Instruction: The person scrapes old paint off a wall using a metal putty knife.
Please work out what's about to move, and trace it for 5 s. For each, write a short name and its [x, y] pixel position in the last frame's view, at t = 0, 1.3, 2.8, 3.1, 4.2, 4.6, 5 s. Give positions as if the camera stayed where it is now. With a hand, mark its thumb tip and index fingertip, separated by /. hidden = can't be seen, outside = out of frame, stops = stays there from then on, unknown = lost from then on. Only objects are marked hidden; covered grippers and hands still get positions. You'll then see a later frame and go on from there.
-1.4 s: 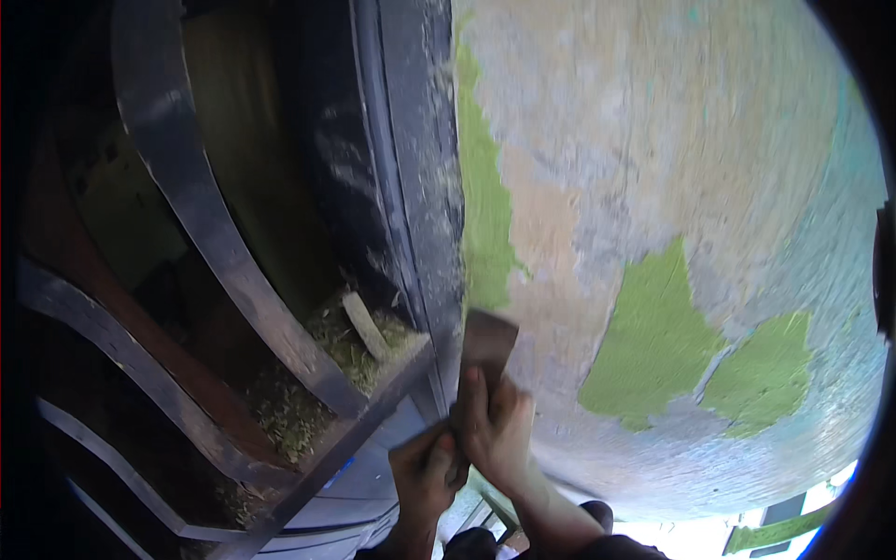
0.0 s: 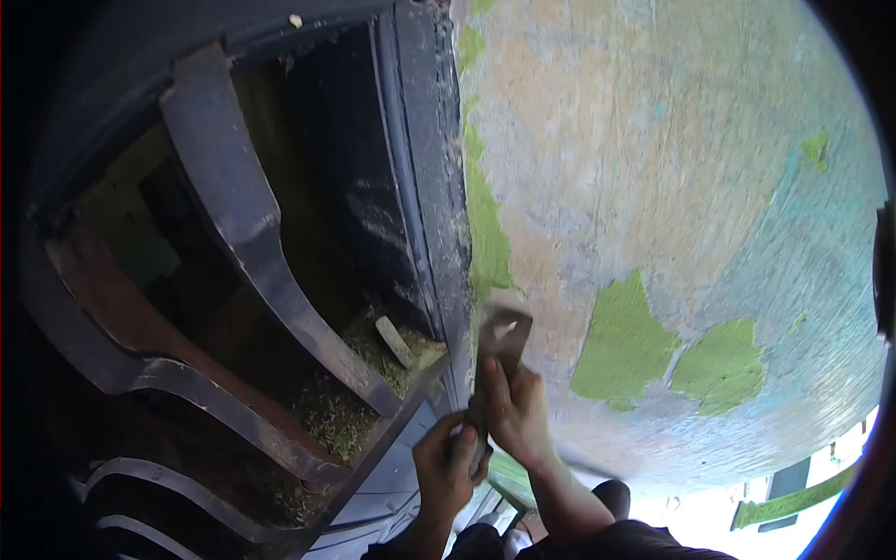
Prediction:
metal putty knife: [491, 378] [489, 373] [502, 344] [512, 304] [537, 383] [546, 381] [547, 375]
left hand: [466, 422]/[480, 418] [473, 415]/[492, 423] [467, 411]/[500, 421] [493, 376]/[525, 377] [523, 320]/[557, 361] [520, 318]/[569, 371] [519, 322]/[570, 367]
right hand: [485, 362]/[478, 384] [486, 346]/[480, 360] [490, 324]/[483, 340] [514, 278]/[513, 310] [512, 459]/[543, 410] [526, 458]/[556, 409] [526, 454]/[552, 412]

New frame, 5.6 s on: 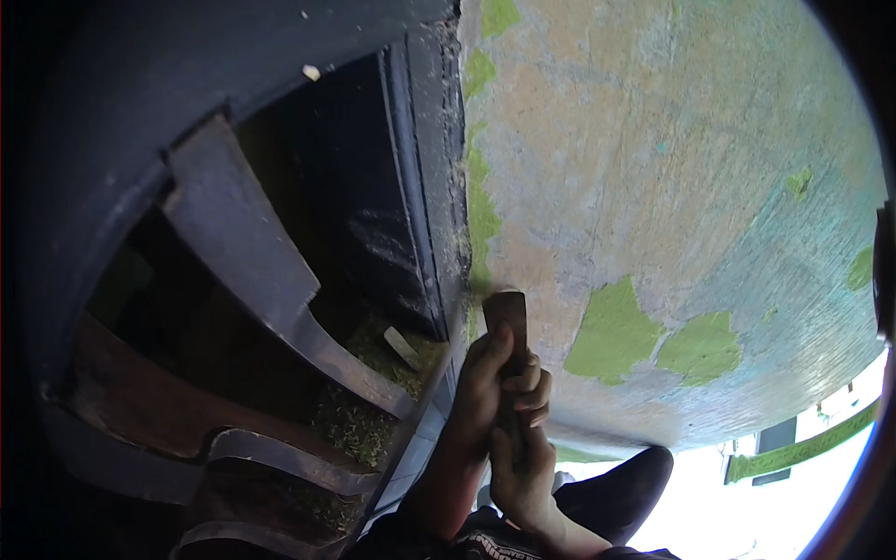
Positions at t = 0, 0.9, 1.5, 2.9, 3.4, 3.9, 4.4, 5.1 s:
metal putty knife: [510, 367] [521, 337] [519, 324] [510, 327] [529, 294] [568, 490] [553, 463] [527, 435]
left hand: [493, 327]/[533, 359] [504, 299]/[535, 341] [493, 280]/[547, 333] [503, 267]/[534, 333] [503, 231]/[544, 301] [552, 481]/[544, 494] [553, 481]/[557, 492] [519, 479]/[518, 488]
right hand: [496, 434]/[504, 415] [521, 415]/[527, 383] [533, 415]/[542, 373] [502, 404]/[513, 365] [520, 387]/[533, 339] [572, 503]/[564, 504] [546, 498]/[550, 482] [497, 473]/[501, 459]

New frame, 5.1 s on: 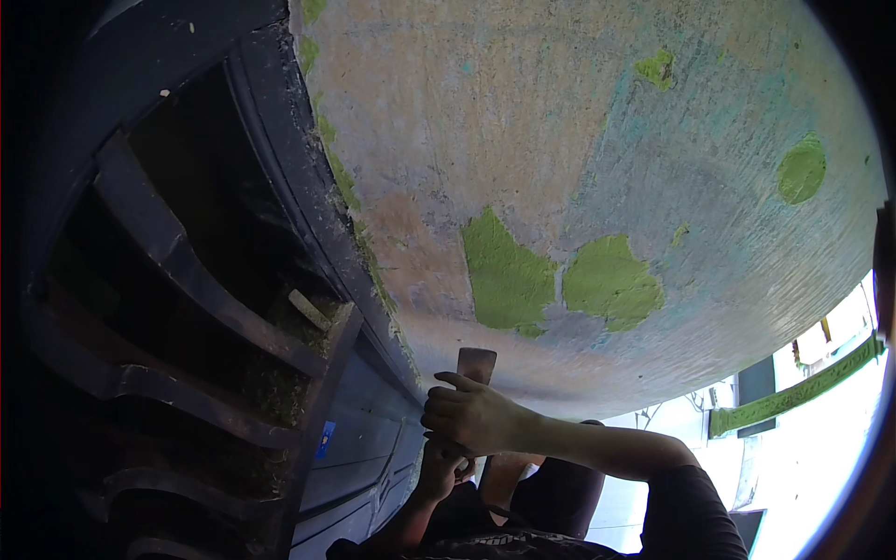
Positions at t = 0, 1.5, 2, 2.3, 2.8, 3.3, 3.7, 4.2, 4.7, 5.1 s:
metal putty knife: [468, 396] [460, 348] [449, 338] [444, 330] [433, 326] [441, 329] [443, 309] [432, 299] [426, 294] [414, 317]
left hand: [469, 444]/[471, 454] [455, 397]/[468, 387] [447, 388]/[461, 387] [445, 390]/[460, 392] [432, 377]/[445, 393] [439, 375]/[447, 408] [431, 369]/[431, 404] [415, 362]/[414, 390] [406, 354]/[401, 386] [391, 368]/[389, 399]
right hand: [439, 436]/[440, 421] [449, 383]/[460, 375] [443, 379]/[453, 366] [438, 376]/[451, 362] [417, 366]/[429, 355] [423, 367]/[438, 355] [417, 356]/[434, 345] [399, 345]/[419, 339] [389, 329]/[413, 324] [386, 356]/[406, 351]

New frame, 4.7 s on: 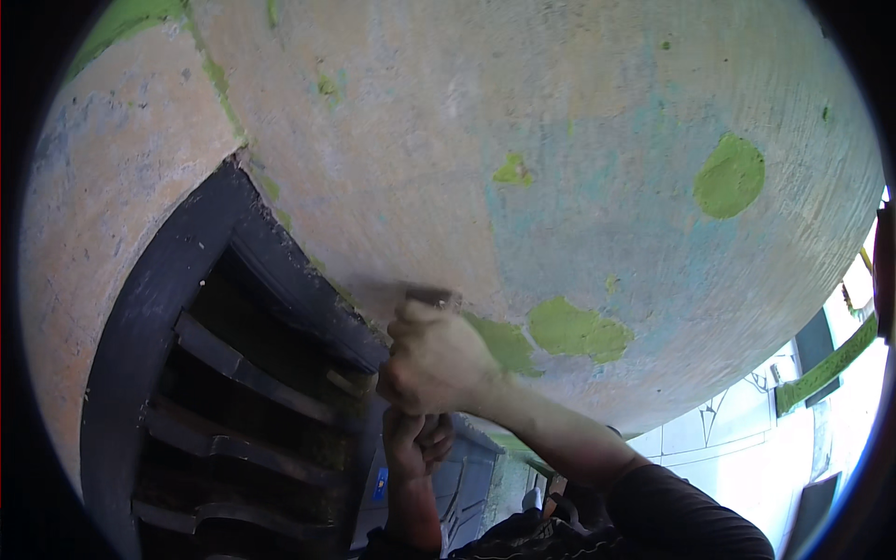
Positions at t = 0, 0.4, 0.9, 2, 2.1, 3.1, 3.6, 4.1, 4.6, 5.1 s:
metal putty knife: [424, 361] [420, 380] [498, 484] [497, 416] [497, 414] [487, 393] [484, 398] [480, 395] [489, 414] [478, 407]
left hand: [411, 411]/[417, 434] [406, 421]/[411, 445] [486, 501]/[484, 503] [500, 450]/[513, 442] [498, 448]/[513, 441] [494, 441]/[511, 435] [487, 445]/[504, 434] [483, 438]/[499, 445] [484, 443]/[503, 430] [472, 438]/[496, 425]
right hand: [399, 392]/[417, 386] [402, 412]/[417, 407] [565, 444]/[572, 449] [481, 436]/[502, 424] [482, 433]/[502, 423] [480, 426]/[492, 414] [481, 434]/[492, 422] [478, 429]/[486, 418] [479, 431]/[487, 423] [466, 427]/[474, 414]

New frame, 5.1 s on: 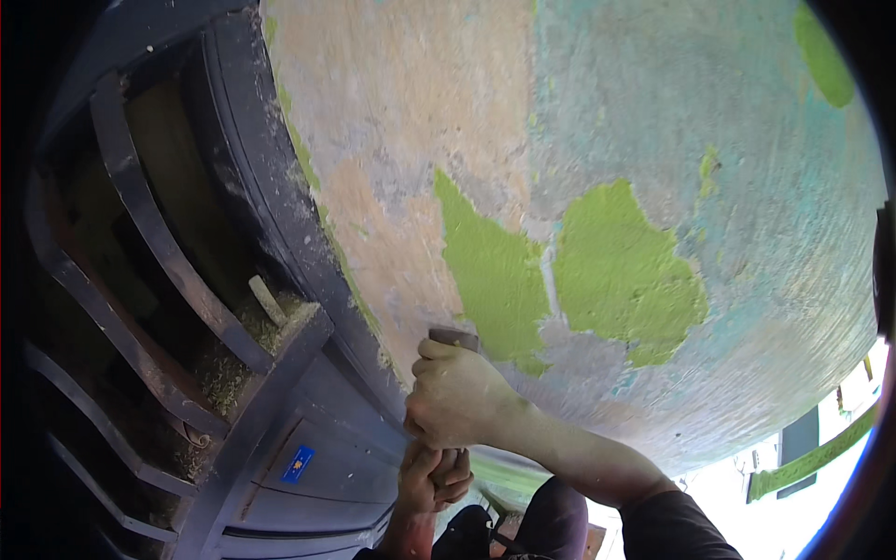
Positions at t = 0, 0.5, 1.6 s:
metal putty knife: [445, 396] [440, 379] [417, 348]
left hand: [426, 436]/[463, 428] [423, 429]/[457, 421] [404, 415]/[437, 390]
right hand: [421, 419]/[437, 404] [418, 410]/[436, 396] [398, 391]/[413, 375]

